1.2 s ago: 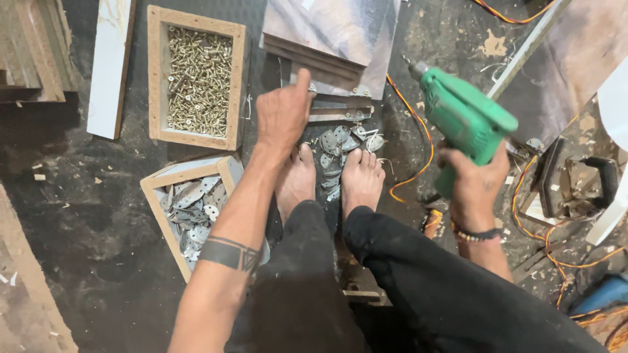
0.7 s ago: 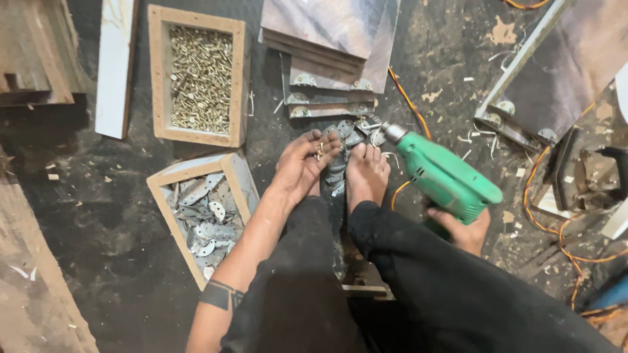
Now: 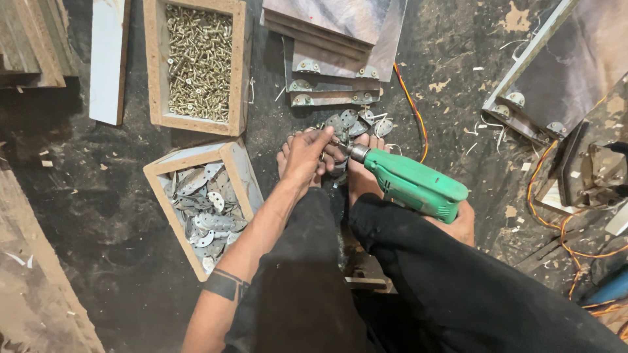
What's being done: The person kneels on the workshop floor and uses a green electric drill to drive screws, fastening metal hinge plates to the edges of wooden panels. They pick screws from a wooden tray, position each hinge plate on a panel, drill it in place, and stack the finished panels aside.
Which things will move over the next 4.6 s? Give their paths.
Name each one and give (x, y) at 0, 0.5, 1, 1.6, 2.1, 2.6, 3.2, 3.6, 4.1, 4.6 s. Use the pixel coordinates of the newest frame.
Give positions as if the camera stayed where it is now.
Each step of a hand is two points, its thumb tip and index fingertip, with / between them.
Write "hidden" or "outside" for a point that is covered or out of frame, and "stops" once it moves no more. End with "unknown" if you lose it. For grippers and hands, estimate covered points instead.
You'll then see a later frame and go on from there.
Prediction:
green electric drill: (412, 184) (412, 186) (414, 183) (427, 177) (428, 179) (443, 179) (441, 180) (444, 181) (473, 176) (463, 175)
single brass screw: (335, 140) (335, 143) (338, 134) (356, 120) (356, 123) (365, 117) (364, 118) (370, 116) (394, 99) (382, 104)
left hand: (329, 129)/(335, 145) (332, 126)/(330, 147) (331, 121)/(344, 134) (336, 162)/(324, 149) (320, 149)/(338, 140) (318, 154)/(313, 155) (331, 148)/(331, 147) (325, 140)/(325, 138) (360, 99)/(360, 85) (354, 98)/(353, 89)
right hand: (362, 149)/(367, 141) (362, 139)/(367, 137) (359, 142)/(359, 141) (418, 185)/(421, 169) (425, 210)/(429, 193) (433, 211)/(442, 193) (432, 211)/(439, 192) (435, 212)/(439, 193) (454, 208)/(468, 187) (448, 208)/(463, 191)

